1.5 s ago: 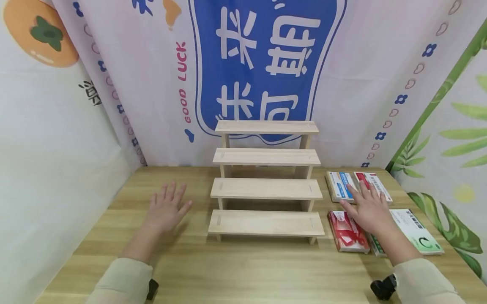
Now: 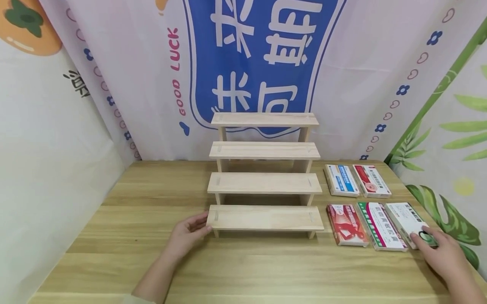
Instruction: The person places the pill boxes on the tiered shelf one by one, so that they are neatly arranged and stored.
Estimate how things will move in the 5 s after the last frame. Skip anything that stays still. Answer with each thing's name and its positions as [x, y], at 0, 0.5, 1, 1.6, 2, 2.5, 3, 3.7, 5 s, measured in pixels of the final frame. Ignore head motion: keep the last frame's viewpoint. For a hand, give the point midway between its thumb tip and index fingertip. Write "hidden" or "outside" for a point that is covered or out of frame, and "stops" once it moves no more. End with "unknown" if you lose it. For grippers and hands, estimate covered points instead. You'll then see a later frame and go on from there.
white pill box with green logo: [410, 224] [413, 224] [386, 171] [323, 124] [283, 118] [263, 119] [258, 115] [251, 114] [251, 114]
right hand: [413, 229] [415, 232] [389, 183] [324, 133] [285, 124] [267, 123] [270, 118] [264, 113] [351, 161]

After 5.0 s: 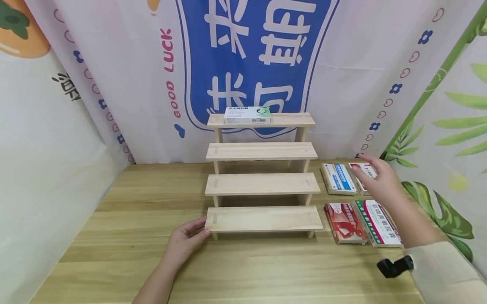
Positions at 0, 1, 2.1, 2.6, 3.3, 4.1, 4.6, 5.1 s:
white pill box with magenta and green stripes: [379, 223] [379, 222] [382, 214] [372, 179] [346, 138] [304, 126] [297, 119] [295, 116]
right hand: [348, 160] [373, 227] [384, 225] [374, 193] [349, 152] [308, 134] [309, 124] [311, 117]

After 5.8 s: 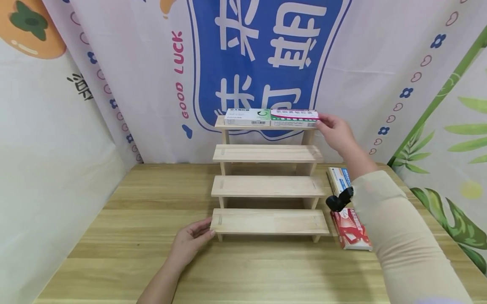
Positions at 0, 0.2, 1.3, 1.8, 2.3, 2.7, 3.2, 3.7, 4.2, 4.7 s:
red pill box: [351, 230] [351, 230] [351, 230] [351, 228] [351, 226] [353, 224] [359, 197] [341, 159] [291, 154] [260, 153]
right hand: [310, 117] [311, 117] [346, 190] [344, 219] [342, 231] [347, 230] [357, 204] [337, 166] [291, 161] [261, 159]

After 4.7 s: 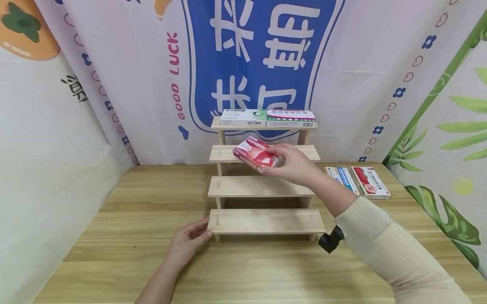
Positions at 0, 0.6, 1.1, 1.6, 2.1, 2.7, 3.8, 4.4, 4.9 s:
red pill box: [256, 154] [245, 154] [244, 150] stops
right hand: [257, 159] [248, 157] [253, 152] [253, 149] [282, 147] [337, 153] [370, 184] [367, 192] [371, 193]

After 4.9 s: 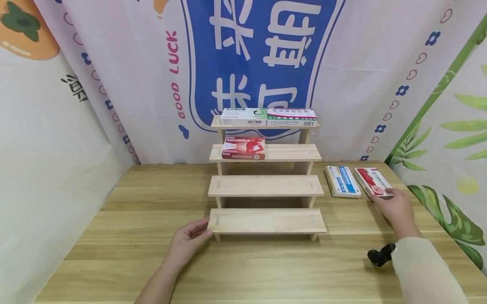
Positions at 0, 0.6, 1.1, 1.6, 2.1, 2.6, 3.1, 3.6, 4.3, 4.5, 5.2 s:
white pill box with red band: [374, 183] [374, 163] [356, 154] [329, 159] [304, 158] [295, 152] [291, 149] stops
right hand: [373, 192] [377, 175] [366, 167] [340, 171] [316, 166] [310, 157] [306, 151] [304, 150] [330, 163] [335, 171] [338, 187]

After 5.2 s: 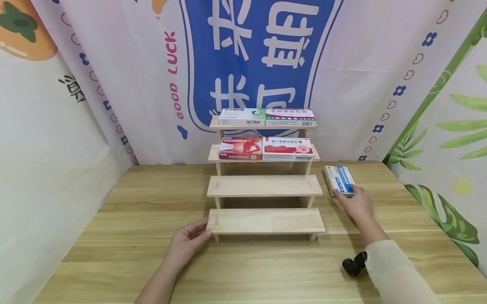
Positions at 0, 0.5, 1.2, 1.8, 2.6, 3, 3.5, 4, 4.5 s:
blue and white pill box: [339, 180] [339, 179] [343, 181] [355, 172] [342, 161] [309, 168] [269, 181] [248, 189] [243, 189]
right hand: [336, 186] [335, 189] [342, 189] [357, 181] [352, 173] [323, 178] [284, 187] [262, 194] [255, 193]

